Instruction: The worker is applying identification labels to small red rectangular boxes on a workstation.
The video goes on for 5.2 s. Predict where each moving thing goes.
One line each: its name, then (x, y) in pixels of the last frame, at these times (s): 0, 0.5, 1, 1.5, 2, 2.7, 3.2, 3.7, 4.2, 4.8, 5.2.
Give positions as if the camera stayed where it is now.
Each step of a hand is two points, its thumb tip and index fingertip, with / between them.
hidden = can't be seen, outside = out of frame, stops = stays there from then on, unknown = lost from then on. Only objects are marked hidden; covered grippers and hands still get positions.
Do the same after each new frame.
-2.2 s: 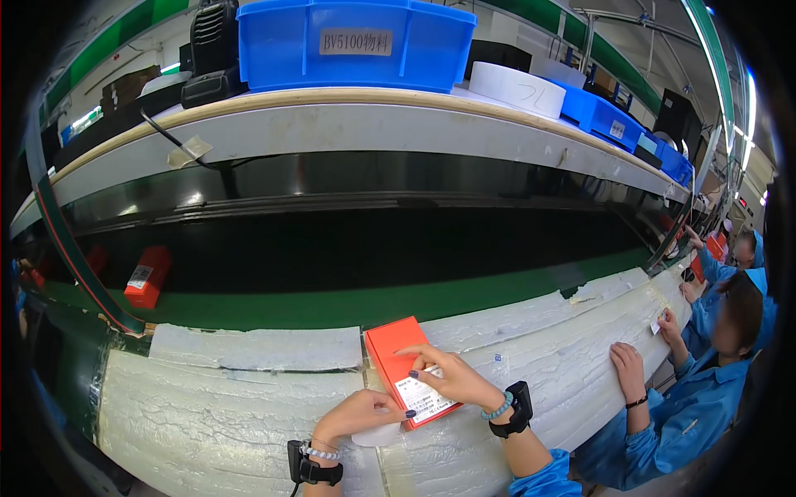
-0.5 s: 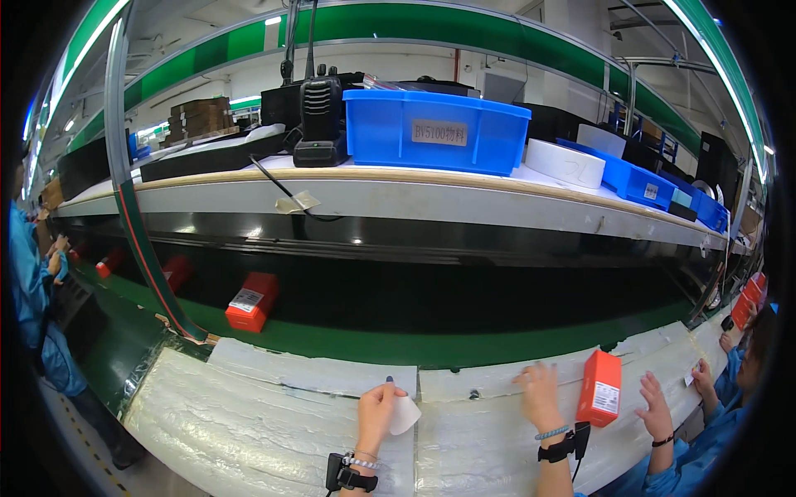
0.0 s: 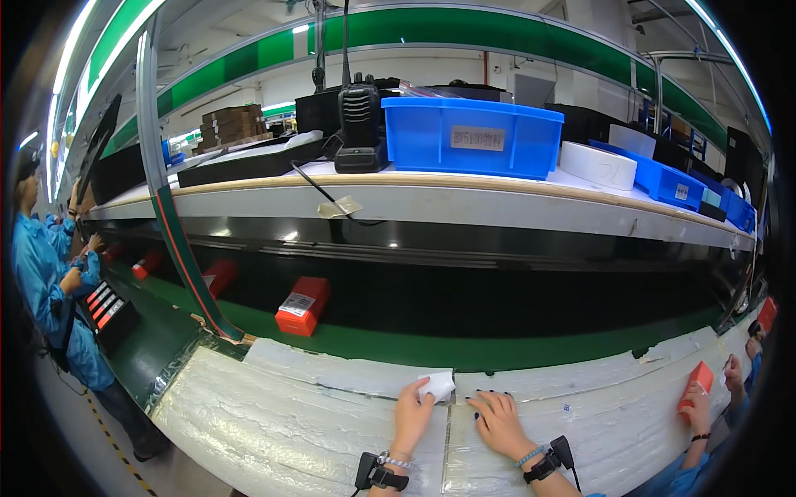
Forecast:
white label backing paper: (437, 386) (439, 382) (450, 389) (438, 395) (436, 382) (466, 409) (470, 414) (467, 414) (467, 418) (459, 408) (438, 398)
left hand: (427, 395)/(424, 379) (433, 400)/(430, 379) (441, 391)/(434, 391) (435, 396)/(433, 387) (432, 393)/(429, 380) (449, 407)/(449, 392) (465, 406)/(461, 402) (463, 405)/(461, 401) (467, 410)/(468, 401) (463, 406)/(462, 391) (438, 396)/(443, 383)

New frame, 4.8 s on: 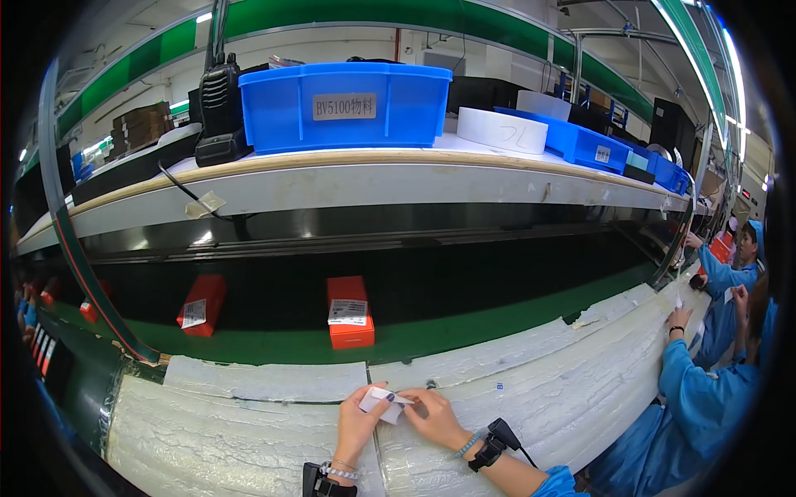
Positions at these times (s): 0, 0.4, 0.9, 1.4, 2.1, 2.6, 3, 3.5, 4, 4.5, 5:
red rectangular box: (350, 312) (350, 312) (377, 330) (398, 390) stops
white barcode label: (348, 312) (348, 312) (363, 330) (411, 412) (393, 412) (362, 405) (389, 396) (391, 405) (397, 407) (397, 407) (394, 414)
white label backing paper: (383, 403) (359, 395) (345, 394) (360, 401) (383, 408) (361, 399) (341, 396) (351, 403) (372, 420) (375, 421) (349, 399)
left hand: (387, 400)/(383, 385) (359, 393)/(361, 379) (349, 387)/(345, 381) (374, 396)/(373, 404) (397, 403)/(398, 404) (375, 391)/(385, 385) (341, 394)/(329, 379) (362, 410)/(361, 400) (402, 436)/(381, 427) (404, 435)/(388, 427) (373, 397)/(360, 397)
right hand: (406, 408)/(401, 395) (373, 358)/(377, 333) (373, 362)/(387, 330) (435, 431)/(431, 407) (417, 398)/(398, 374) (404, 402)/(388, 392) (427, 389)/(414, 350) (408, 397)/(394, 370) (412, 394)/(394, 370) (410, 393)/(392, 370) (415, 362)/(410, 344)

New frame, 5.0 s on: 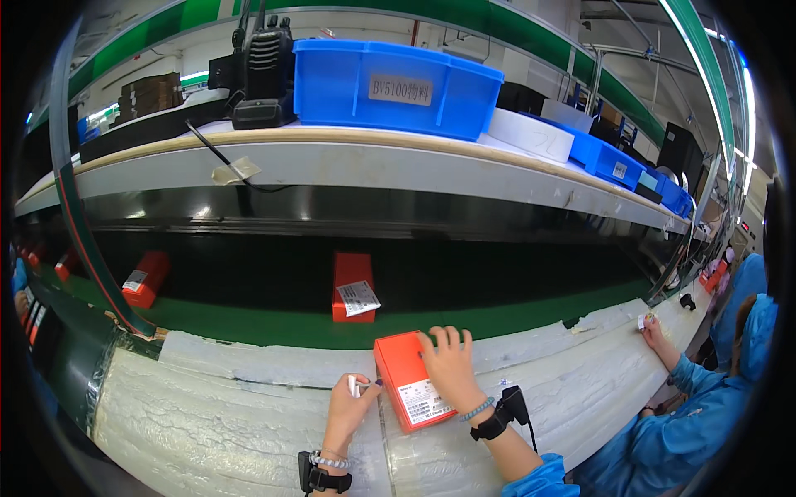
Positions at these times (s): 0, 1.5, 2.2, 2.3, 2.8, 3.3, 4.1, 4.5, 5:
red rectangular box: (413, 379) (645, 358) (645, 358) (645, 358) (645, 358) (645, 358) (645, 358) hidden hidden
red rectangular box: (354, 287) (410, 361) (416, 390) (416, 390) (416, 390) (416, 390) (416, 390) (422, 389) (510, 369)
white barcode label: (424, 400) (586, 357) hidden hidden hidden hidden hidden hidden hidden
white barcode label: (358, 298) (406, 367) (413, 407) (403, 404) (448, 388) (439, 403) (433, 407) (439, 409) (534, 379)
white label backing paper: (356, 386) (369, 388) (384, 397) (373, 393) (368, 405) (392, 430) (395, 430) (345, 393) (340, 386)
left hand: (381, 386)/(367, 385) (382, 382)/(378, 383) (403, 400)/(404, 396) (392, 390)/(394, 387) (384, 392)/(382, 396) (419, 434)/(410, 435) (421, 434)/(414, 434) (348, 370)/(347, 374) (344, 368)/(333, 368)
right hand: (425, 353)/(421, 334) (412, 401)/(432, 362) (415, 398)/(395, 380) (412, 398)/(394, 378) (452, 385)/(436, 359) (432, 398)/(416, 371) (427, 400)/(409, 378) (438, 356)/(440, 336) (491, 381)/(479, 375)

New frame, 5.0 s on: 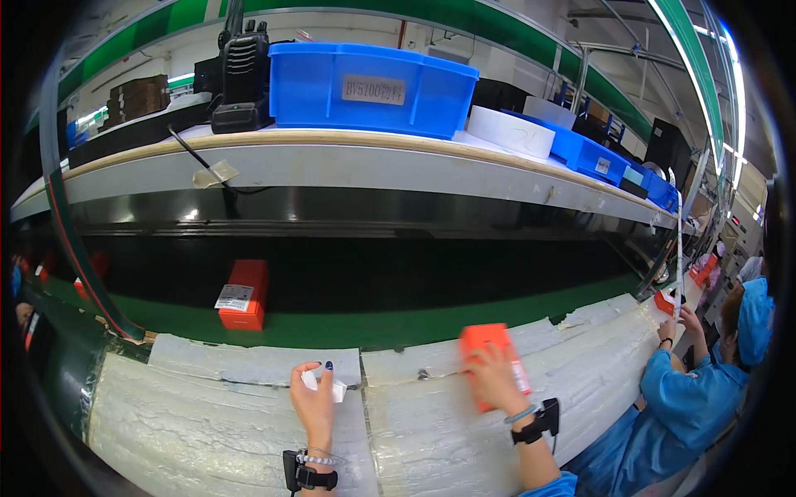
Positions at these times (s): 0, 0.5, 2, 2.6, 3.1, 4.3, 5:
red rectangular box: (494, 365) (636, 355) (636, 355) (636, 355) (636, 355) (636, 355) hidden
red rectangular box: (244, 294) (244, 294) (388, 383) (393, 389) stops
white barcode label: (517, 375) (580, 355) hidden hidden hidden hidden hidden
white barcode label: (234, 297) (234, 297) (387, 396) (363, 403) (403, 396) (408, 412) (409, 410)
white label backing paper: (325, 385) (325, 383) (353, 386) (350, 382) (351, 400) (373, 420) (309, 385)
left hand: (329, 367)/(318, 367) (332, 367)/(320, 366) (360, 382)/(361, 385) (362, 378)/(371, 367) (374, 395)/(371, 397) (399, 433)/(384, 434) (332, 376)/(303, 364)
right hand: (477, 378)/(465, 372) (371, 412)/(353, 382) (391, 428)/(400, 386) (386, 393)/(370, 373) (415, 385)/(401, 355) (405, 392)/(388, 370) (383, 416)/(375, 401)

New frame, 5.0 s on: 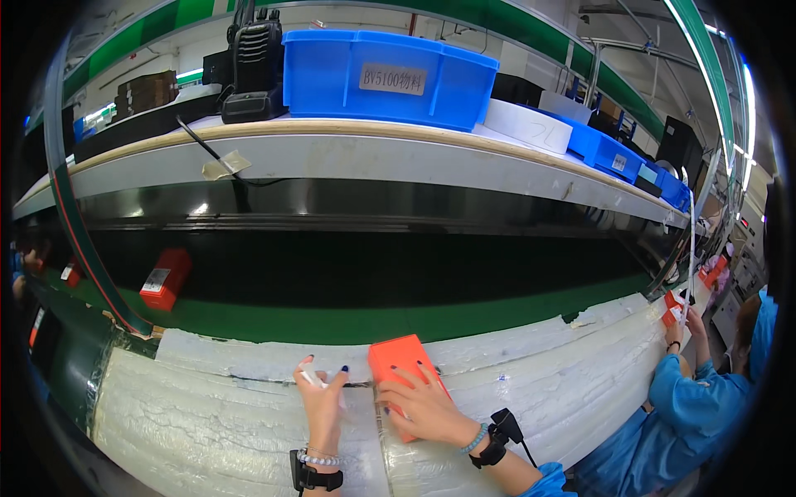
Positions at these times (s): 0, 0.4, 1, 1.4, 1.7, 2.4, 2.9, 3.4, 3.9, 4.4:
red rectangular box: (408, 384) (566, 339) (566, 339) (566, 339) (566, 339) (566, 339) (566, 339) (566, 339) (566, 339) hidden
white barcode label: (420, 408) (573, 349) (573, 349) (573, 349) hidden hidden hidden hidden hidden hidden
white label backing paper: (318, 381) (331, 386) (366, 387) (370, 379) (347, 378) outside hidden hidden hidden hidden
left hand: (342, 372)/(313, 360) (326, 374)/(308, 360) (365, 378)/(346, 351) (387, 371)/(382, 366) (366, 364)/(365, 370) outside outside unknown
right hand: (394, 413)/(386, 398) (484, 364)/(477, 351) (384, 424)/(378, 397) (392, 416)/(382, 400) (380, 431)/(376, 408) (385, 409)/(382, 388) (383, 412)/(375, 394) (417, 431)/(407, 419) unknown

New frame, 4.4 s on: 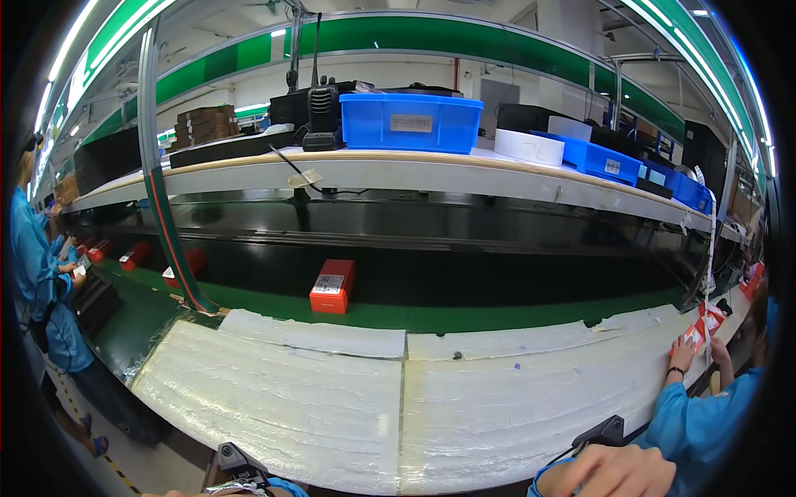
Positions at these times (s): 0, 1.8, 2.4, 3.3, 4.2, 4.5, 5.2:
red rectangular box: (332, 286) (332, 286) (397, 285) (429, 376) (436, 382) stops
white barcode label: (328, 285) (328, 285) (398, 287) (419, 379) (394, 366) (440, 325) (435, 380)
white label backing paper: hidden hidden hidden hidden (410, 390) (369, 377) (405, 443)
right hand: outside (490, 396)/(472, 392) (387, 312)/(407, 292) (444, 430)/(443, 394) (429, 387)/(415, 367) (483, 364)/(488, 322) (445, 391)/(432, 366)

